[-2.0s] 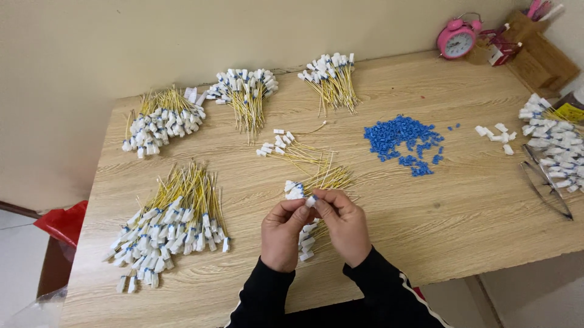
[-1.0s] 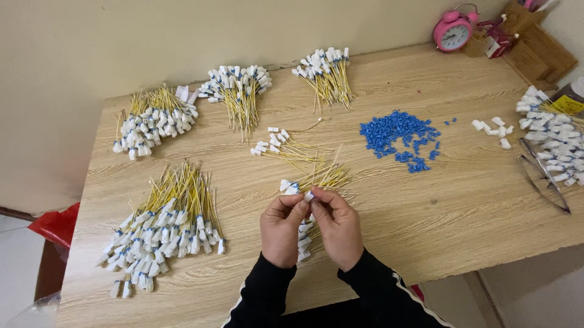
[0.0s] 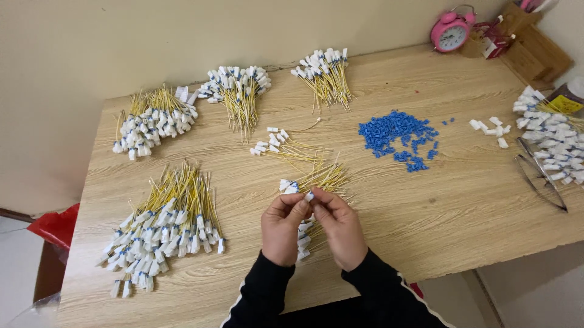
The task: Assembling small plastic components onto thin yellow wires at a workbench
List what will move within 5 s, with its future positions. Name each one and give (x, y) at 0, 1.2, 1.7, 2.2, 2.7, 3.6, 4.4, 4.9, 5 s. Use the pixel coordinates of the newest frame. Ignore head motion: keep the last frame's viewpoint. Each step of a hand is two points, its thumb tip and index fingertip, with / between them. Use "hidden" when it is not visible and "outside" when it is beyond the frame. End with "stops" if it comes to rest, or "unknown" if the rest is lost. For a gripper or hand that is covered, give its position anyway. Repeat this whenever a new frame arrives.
white connector with yellow wires: (255, 151) (255, 151) (259, 144) (255, 168) (267, 190) (306, 204) (305, 191) hidden hidden
small blue plastic clip: hidden hidden hidden (375, 155) (335, 184) (314, 196) (309, 189) hidden hidden
left hand: (306, 203)/(303, 200) (275, 178)/(277, 169) (263, 152)/(262, 144) (264, 168)/(262, 161) (267, 196)/(264, 185) (308, 212)/(299, 197) (307, 195)/(305, 183) (266, 174)/(269, 162) (259, 168)/(257, 154)
right hand: (314, 207)/(312, 190) (376, 159)/(375, 151) (368, 166)/(371, 158) (375, 163)/(372, 163) (339, 187)/(333, 177) (320, 201)/(317, 195) (339, 185)/(336, 176) (374, 161)/(378, 154) (376, 163)/(375, 157)

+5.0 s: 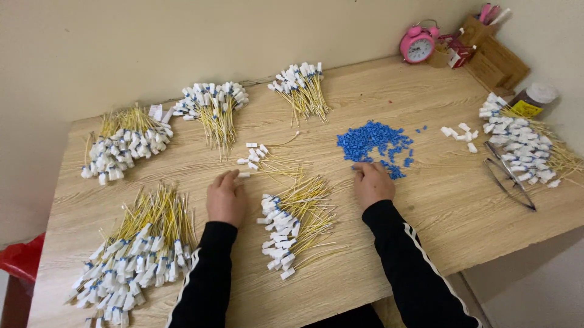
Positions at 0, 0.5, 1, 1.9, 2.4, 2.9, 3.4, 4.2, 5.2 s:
white connector with yellow wires: (244, 175) (247, 180) (236, 211) (264, 204) (286, 220) (286, 222) (285, 212) hidden hidden
white connector with yellow wires: hidden hidden (231, 170) (231, 170) (231, 170) (231, 170) (231, 170) (235, 167) (255, 214)
small blue plastic clip: hidden hidden hidden (298, 206) (289, 211) (289, 217) (289, 210) hidden hidden
left hand: (240, 186)/(237, 172) (245, 185)/(245, 177) (232, 217)/(233, 208) (255, 215)/(267, 207) (281, 226)/(288, 214) (279, 225)/(287, 215) (278, 216)/(287, 209) (247, 178)/(246, 170) (251, 216)/(254, 208)
right hand: (357, 173)/(355, 168) (349, 178)/(353, 170) (348, 178)/(351, 177) (299, 213)/(296, 203) (293, 215)/(292, 210) (294, 225)/(290, 215) (295, 220)/(289, 208) (342, 175)/(346, 172) (319, 194)/(320, 190)

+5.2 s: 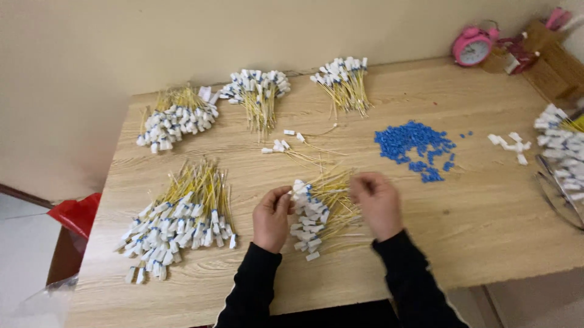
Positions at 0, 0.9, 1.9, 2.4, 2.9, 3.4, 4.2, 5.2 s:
white connector with yellow wires: (292, 192) (318, 201) hidden hidden hidden hidden hidden hidden
white connector with yellow wires: (266, 150) (266, 150) (266, 150) (269, 152) (271, 164) (266, 168) (305, 184) (317, 200)
small blue plastic clip: (354, 182) (321, 196) hidden hidden hidden hidden hidden hidden
small blue plastic clip: hidden hidden hidden hidden hidden (356, 178) (313, 184) (319, 195)
left hand: (286, 196)/(289, 189) (315, 207)/(317, 194) (275, 169)/(274, 155) (267, 158)/(268, 149) (274, 169)/(271, 160) (271, 175)/(265, 163) (300, 187)/(300, 178) (316, 205)/(314, 195)
right hand: (354, 183)/(355, 180) (327, 202)/(320, 193) (384, 167)/(380, 155) (376, 165)/(383, 159) (385, 167)/(392, 168) (357, 183)/(356, 177) (317, 189)/(317, 182) (323, 200)/(318, 189)

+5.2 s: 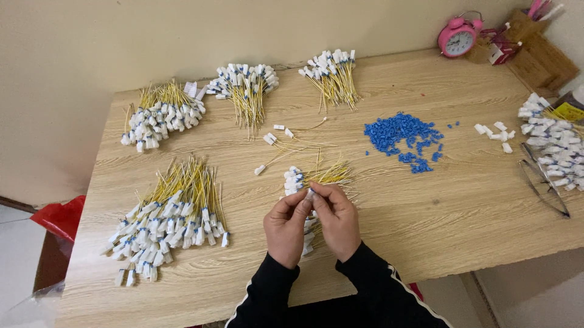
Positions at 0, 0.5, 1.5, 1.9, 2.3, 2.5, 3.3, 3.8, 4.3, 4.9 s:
white connector with yellow wires: (259, 169) (259, 169) (262, 178) (293, 195) (308, 194) (308, 194) (315, 191) (302, 172) hidden hidden
small blue plastic clip: hidden hidden (349, 166) (320, 187) (313, 186) (311, 187) (315, 189) hidden hidden hidden
left hand: (308, 200)/(306, 190) (307, 190)/(306, 181) (264, 183)/(260, 179) (295, 198)/(291, 188) (312, 201)/(307, 191) (312, 201)/(306, 191) (313, 198)/(311, 188) (304, 185)/(302, 179) (268, 146)/(269, 130) (269, 152)/(266, 147)
right hand: (315, 195)/(310, 184) (333, 176)/(332, 168) (354, 171)/(348, 164) (319, 191)/(320, 182) (316, 190)/(317, 187) (315, 193)/(313, 187) (323, 197)/(317, 187) (373, 165)/(373, 160) (381, 157)/(390, 157) (367, 154)/(369, 152)

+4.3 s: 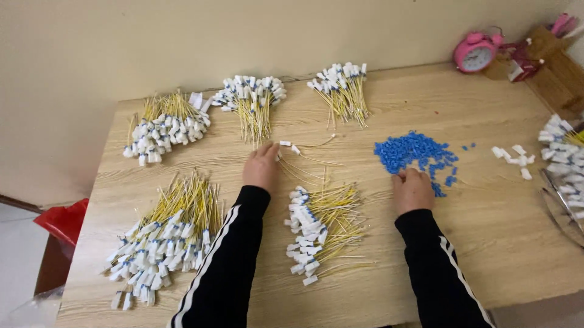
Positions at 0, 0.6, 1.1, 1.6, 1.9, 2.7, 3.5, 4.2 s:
white connector with yellow wires: (276, 155) (274, 170) (311, 188) (319, 190) (320, 189) hidden hidden hidden
white connector with yellow wires: (282, 153) (282, 153) (282, 153) (282, 153) (282, 153) (282, 153) (290, 168) (315, 186)
small blue plastic clip: hidden (380, 174) (320, 182) (321, 183) (322, 185) hidden hidden hidden
small blue plastic clip: hidden hidden hidden hidden hidden hidden (375, 169) (330, 175)
left hand: (275, 162)/(277, 145) (277, 170)/(274, 164) (301, 185)/(310, 183) (319, 195)/(321, 181) (318, 195)/(320, 182) (284, 184)/(284, 171) (295, 174)/(292, 165) (313, 192)/(311, 180)
right hand: (393, 177)/(403, 176) (380, 177)/(382, 175) (324, 183)/(321, 180) (325, 183)/(320, 178) (327, 190)/(321, 179) (393, 177)/(402, 173) (379, 175)/(373, 172) (332, 178)/(331, 174)

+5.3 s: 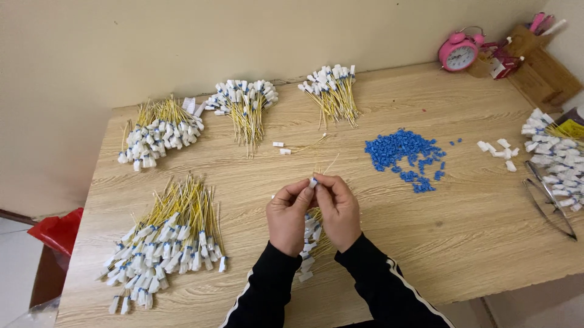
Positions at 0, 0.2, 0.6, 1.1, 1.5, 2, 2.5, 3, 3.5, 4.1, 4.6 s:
white connector with yellow wires: (313, 182) (315, 183) (299, 185) hidden hidden hidden hidden hidden hidden hidden hidden
white connector with yellow wires: (285, 151) (285, 151) (285, 151) (287, 149) (285, 151) (293, 166) (307, 183) (309, 183) (312, 185) (314, 181) (306, 178)
small blue plastic clip: hidden hidden hidden hidden (374, 177) (345, 176) (317, 182) (321, 180) (316, 179) (317, 178) (309, 177)
left hand: (311, 188)/(310, 182) (312, 188)/(311, 181) (298, 186)/(298, 183) (283, 158)/(283, 148) (288, 160)/(284, 150) (293, 169)/(292, 163) (307, 187)/(307, 178) (310, 186)/(310, 178) (315, 190)/(314, 178) (315, 185)/(317, 175) (310, 179)/(308, 175)
right hand: (320, 186)/(314, 177) (321, 188)/(314, 177) (388, 177)/(391, 172) (383, 177)/(383, 172) (373, 181)/(378, 178) (345, 176)/(347, 171) (317, 183)/(317, 175) (322, 180)/(321, 176) (316, 180)/(316, 176) (318, 182)/(317, 177) (334, 183)/(334, 174)

